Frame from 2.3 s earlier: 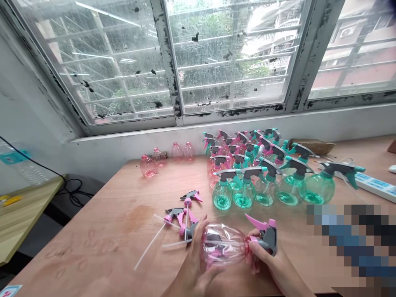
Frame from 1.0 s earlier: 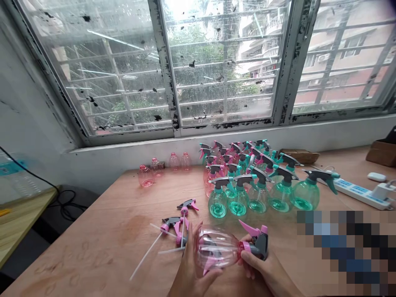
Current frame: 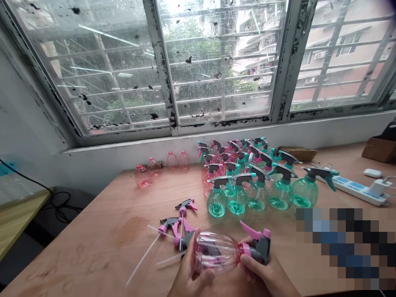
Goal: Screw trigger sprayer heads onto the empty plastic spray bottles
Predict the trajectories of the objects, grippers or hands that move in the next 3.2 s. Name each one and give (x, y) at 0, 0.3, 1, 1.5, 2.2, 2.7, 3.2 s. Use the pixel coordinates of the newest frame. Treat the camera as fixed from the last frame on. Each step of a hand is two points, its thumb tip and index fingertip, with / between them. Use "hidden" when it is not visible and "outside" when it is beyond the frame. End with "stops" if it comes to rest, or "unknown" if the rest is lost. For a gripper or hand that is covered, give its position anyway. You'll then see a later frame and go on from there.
left hand: (207, 270)/(200, 230) (205, 267)/(198, 230) (207, 269)/(198, 230) (211, 275)/(199, 229) stops
right hand: (242, 254)/(242, 249) (241, 256)/(238, 245) (240, 257)/(238, 242) (244, 251)/(242, 245) stops

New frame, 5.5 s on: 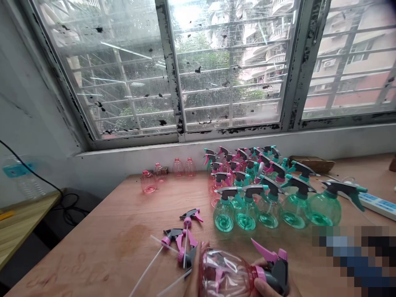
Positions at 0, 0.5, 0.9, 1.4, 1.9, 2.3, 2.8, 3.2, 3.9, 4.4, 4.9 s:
left hand: (201, 262)/(206, 238) (202, 258)/(206, 239) outside/(204, 242) outside/(203, 243) outside/(204, 240) outside/(206, 241) outside/(205, 237) outside/(203, 242) stops

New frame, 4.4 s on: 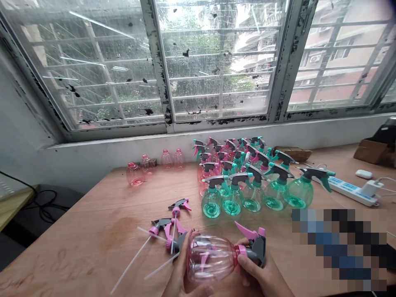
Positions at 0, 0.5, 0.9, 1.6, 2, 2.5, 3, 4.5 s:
left hand: (206, 289)/(192, 232) (207, 290)/(191, 232) (205, 290)/(192, 233) (206, 279)/(192, 232) (212, 286)/(190, 231) stops

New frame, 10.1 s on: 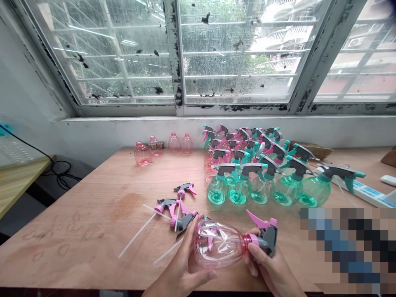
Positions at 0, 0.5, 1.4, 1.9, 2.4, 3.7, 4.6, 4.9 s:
left hand: (214, 274)/(199, 217) (212, 270)/(198, 215) (211, 267)/(195, 214) (211, 268)/(195, 214) (212, 275)/(196, 215) (212, 282)/(195, 217) (208, 265)/(198, 218) (214, 281)/(197, 216)

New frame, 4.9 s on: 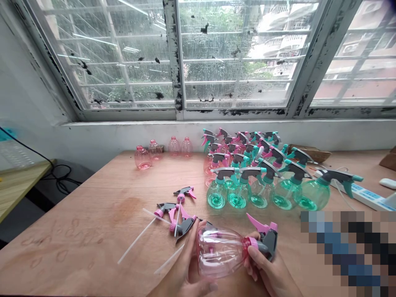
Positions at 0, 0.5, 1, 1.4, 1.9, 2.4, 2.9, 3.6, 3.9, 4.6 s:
left hand: (214, 288)/(197, 221) (213, 288)/(197, 220) (209, 275)/(196, 221) (209, 272)/(199, 224) (209, 271)/(199, 223) (212, 276)/(199, 221) (211, 274)/(200, 222) (211, 282)/(196, 221) (211, 281)/(200, 221) (212, 277)/(198, 220)

